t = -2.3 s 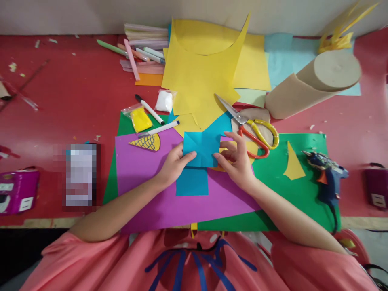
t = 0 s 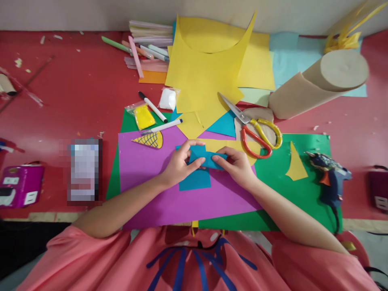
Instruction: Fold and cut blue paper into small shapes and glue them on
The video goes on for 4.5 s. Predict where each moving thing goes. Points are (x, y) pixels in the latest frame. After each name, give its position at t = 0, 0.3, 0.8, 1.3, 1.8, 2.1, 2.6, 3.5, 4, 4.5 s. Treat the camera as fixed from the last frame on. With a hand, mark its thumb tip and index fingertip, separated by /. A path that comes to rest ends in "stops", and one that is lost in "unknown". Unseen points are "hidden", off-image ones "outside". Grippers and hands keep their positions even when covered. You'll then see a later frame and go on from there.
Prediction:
left hand: (205, 159)/(203, 145) (205, 158)/(206, 150) (205, 158)/(205, 148) (205, 158)/(206, 150) (205, 158)/(206, 151) (205, 163)/(208, 158) (206, 160)/(200, 140) (203, 154)/(192, 160) (198, 150)/(192, 159) (203, 156)/(196, 163)

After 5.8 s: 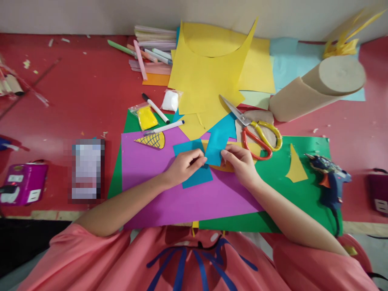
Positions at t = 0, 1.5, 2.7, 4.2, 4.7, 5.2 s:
small creased blue paper: (216, 150) (213, 152) (219, 163) (207, 165) (208, 168) (213, 169)
left hand: (207, 158)/(199, 166) (202, 152)/(198, 159) (199, 162)/(210, 164) (197, 150)/(192, 160) (202, 154)/(197, 161) (207, 164)/(205, 162)
right hand: (221, 150)/(222, 157) (218, 156)/(218, 156) (227, 152)/(221, 155) (209, 175)/(206, 154) (216, 169)/(205, 161) (219, 165)/(210, 164)

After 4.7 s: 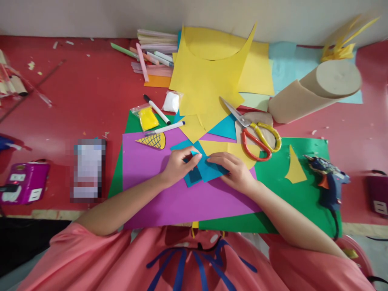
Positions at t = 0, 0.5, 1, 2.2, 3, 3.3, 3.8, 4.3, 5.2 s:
small creased blue paper: (208, 168) (213, 170) (213, 167) (211, 173) (210, 176) (210, 176) (213, 173) (210, 169) (203, 171)
left hand: (202, 154)/(197, 161) (207, 164)/(205, 163) (206, 160)/(207, 160) (208, 166)/(198, 170) (209, 167)/(213, 158) (207, 170)/(215, 155) (209, 168)/(204, 168) (207, 159)/(202, 163) (204, 164)/(205, 164)
right hand: (216, 170)/(205, 162) (219, 166)/(211, 164) (222, 164)/(213, 162) (214, 163)/(227, 173) (210, 166)/(224, 175) (210, 168)/(223, 174) (215, 160)/(219, 167) (221, 156)/(213, 158) (210, 168)/(208, 162)

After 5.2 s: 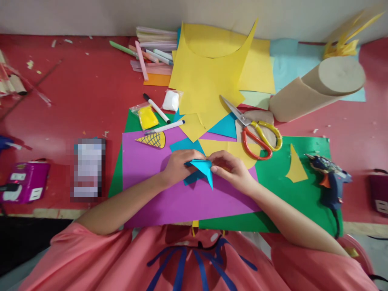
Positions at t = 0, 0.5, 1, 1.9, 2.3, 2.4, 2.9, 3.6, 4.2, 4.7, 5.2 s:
small creased blue paper: (203, 170) (202, 174) (199, 173) (206, 162) (212, 155) (212, 156) (212, 157) (212, 161) (211, 164) stops
left hand: (204, 163)/(205, 163) (203, 168)/(207, 166) (205, 173)/(208, 170) (197, 152)/(200, 151) (196, 153)/(200, 149) (194, 150)/(198, 150) (196, 150)/(196, 153) (204, 158)/(209, 153) (206, 163)/(209, 162) stops
right hand: (210, 167)/(208, 161) (207, 173)/(206, 165) (208, 172)/(208, 169) (219, 156)/(218, 146) (221, 157)/(222, 137) (222, 156)/(223, 140) (222, 153)/(222, 145) (215, 161)/(215, 153) (214, 161)/(215, 156) (212, 161)/(217, 158) (210, 161)/(216, 159)

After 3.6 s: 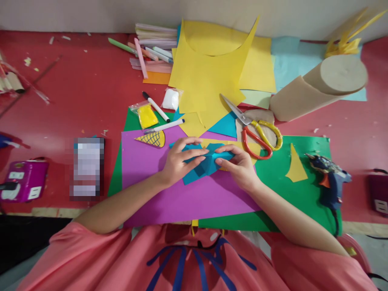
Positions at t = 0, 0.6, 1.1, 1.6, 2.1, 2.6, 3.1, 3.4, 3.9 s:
left hand: (204, 157)/(208, 152) (206, 163)/(209, 161) (207, 162)/(209, 163) (208, 162)/(207, 162) (211, 166)/(211, 155) (205, 155)/(205, 153) (205, 160)/(208, 159) (204, 160)/(208, 160) (207, 165)/(207, 165)
right hand: (215, 160)/(215, 152) (214, 161)/(215, 156) (212, 161)/(217, 157) (210, 161)/(216, 158) (214, 156)/(218, 153) (213, 159)/(216, 156) (219, 156)/(225, 155) (215, 160)/(221, 154) (212, 164)/(219, 154)

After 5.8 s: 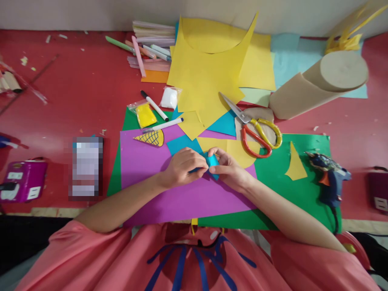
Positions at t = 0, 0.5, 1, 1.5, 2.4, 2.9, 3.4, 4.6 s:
small creased blue paper: (212, 164) (209, 157) (211, 158) (210, 158) (207, 158) (206, 161) (203, 162) (208, 168)
left hand: (207, 168)/(206, 168) (198, 155)/(206, 154) (201, 159)/(206, 157) (202, 160)/(207, 160) (203, 157)/(204, 156) (203, 157)/(207, 157) (205, 153)/(205, 155) (204, 159)/(201, 165)
right hand: (208, 170)/(211, 156) (210, 167)/(210, 148) (211, 165)/(207, 155) (213, 167)/(208, 158) (214, 157)/(215, 148) (214, 154)/(214, 156) (210, 159)/(211, 163) (206, 169)/(210, 175)

